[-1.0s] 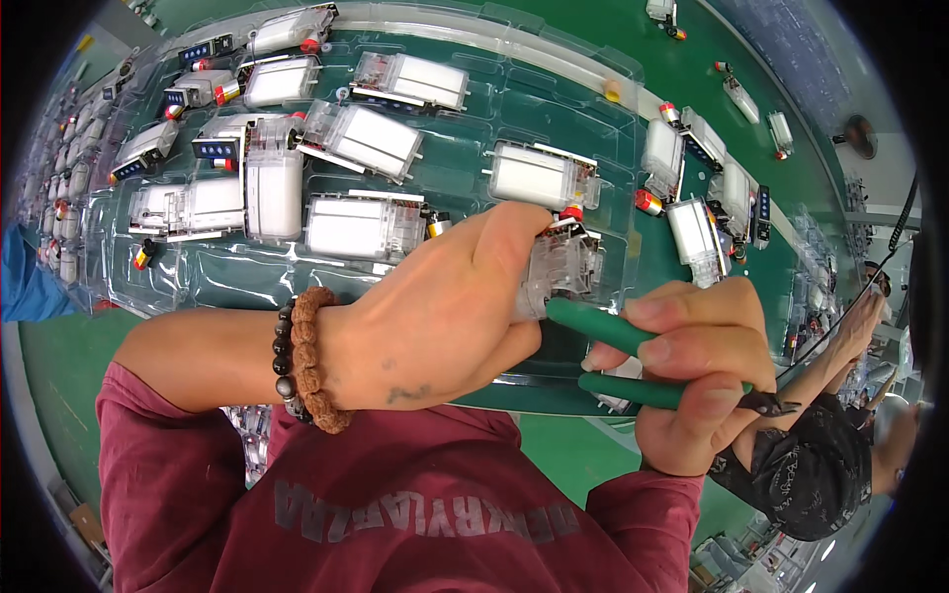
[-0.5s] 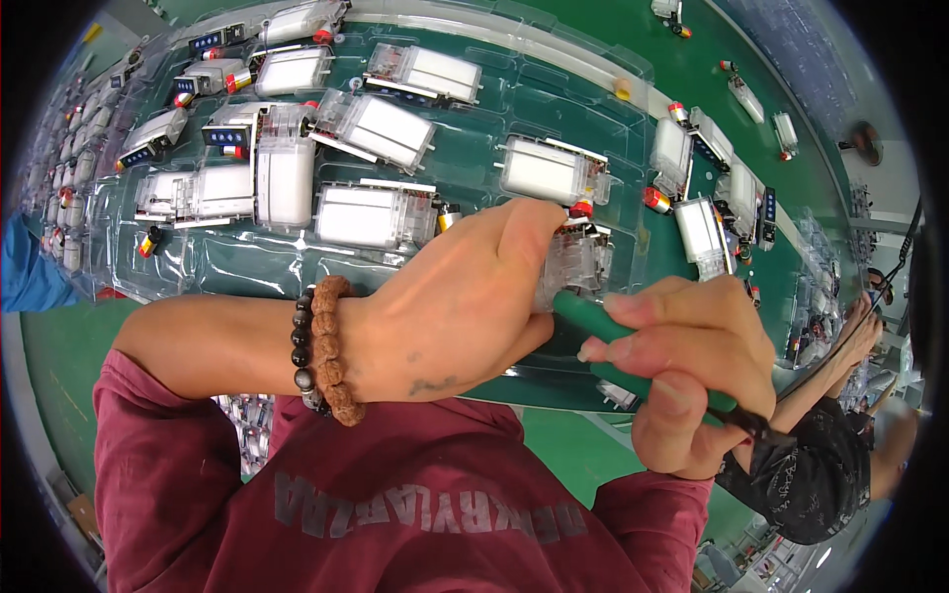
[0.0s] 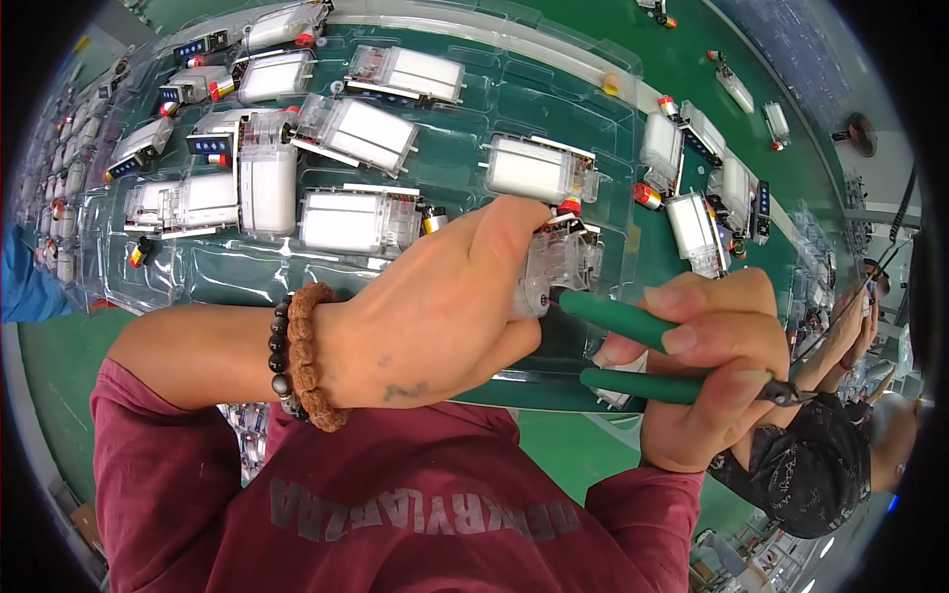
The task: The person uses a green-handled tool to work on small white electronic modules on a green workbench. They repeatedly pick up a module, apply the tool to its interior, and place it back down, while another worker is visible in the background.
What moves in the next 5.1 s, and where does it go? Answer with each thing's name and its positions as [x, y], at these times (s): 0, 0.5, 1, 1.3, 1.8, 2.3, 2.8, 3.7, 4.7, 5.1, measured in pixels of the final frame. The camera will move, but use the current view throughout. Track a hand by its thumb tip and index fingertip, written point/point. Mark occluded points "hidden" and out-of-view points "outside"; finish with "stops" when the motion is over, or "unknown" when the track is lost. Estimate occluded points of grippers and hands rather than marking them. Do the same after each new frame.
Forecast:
green-handled cutting pliers: [682, 360] [657, 372] [671, 373] [656, 372] [610, 383] [639, 384] [618, 380] [639, 375] [652, 334] [646, 333]
clear and white electronic module: [558, 264] [559, 265] [557, 257] [552, 264] [558, 263] [557, 260] [558, 267] [555, 261] [554, 258] [543, 277]
left hand: [512, 319]/[538, 215] [518, 318]/[544, 220] [516, 307]/[552, 205] [521, 316]/[555, 209] [516, 314]/[545, 215] [521, 302]/[560, 208] [512, 310]/[543, 222] [522, 307]/[553, 213] [513, 307]/[532, 217] [511, 322]/[549, 245]
right hand: [752, 399]/[673, 341] [678, 413]/[628, 338] [738, 415]/[668, 348] [722, 429]/[658, 357] [618, 454]/[594, 361] [630, 424]/[628, 368] [557, 409]/[585, 358] [641, 426]/[632, 367] [668, 368]/[620, 332] [766, 329]/[675, 323]

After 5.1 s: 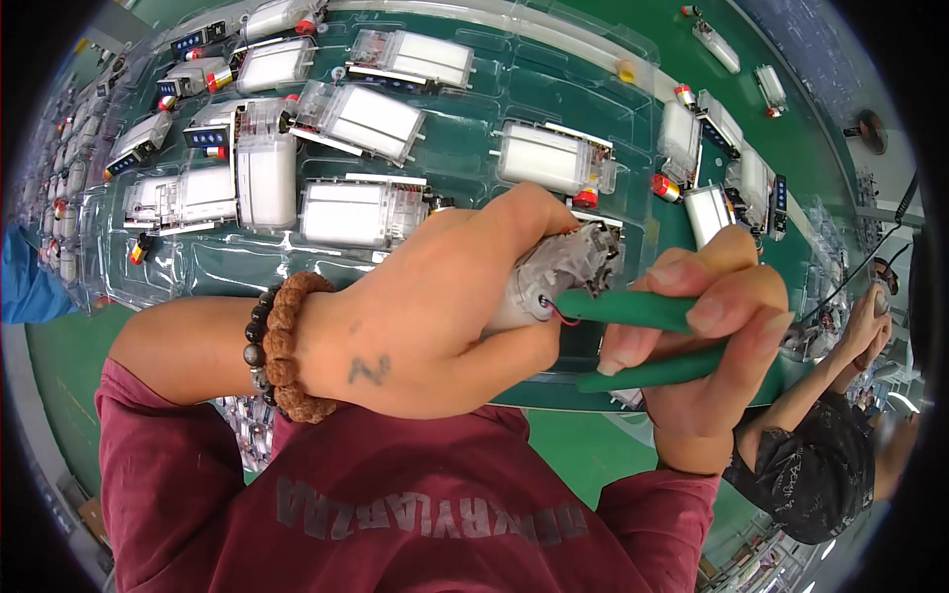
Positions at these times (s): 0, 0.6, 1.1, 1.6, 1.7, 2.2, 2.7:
green-handled cutting pliers: [667, 334] [685, 392] [670, 378] [667, 367] [668, 362] [636, 383] [684, 390]
left hand: [522, 319]/[563, 237] [533, 308]/[566, 204] [536, 318]/[564, 215] [521, 310]/[557, 214] [522, 306]/[557, 212] [503, 295]/[554, 197] [518, 305]/[558, 204]
right hand: [794, 332]/[698, 323] [776, 457]/[706, 397] [763, 441]/[680, 380] [730, 392]/[651, 350] [725, 387]/[647, 346] [651, 458]/[613, 362] [760, 460]/[690, 387]

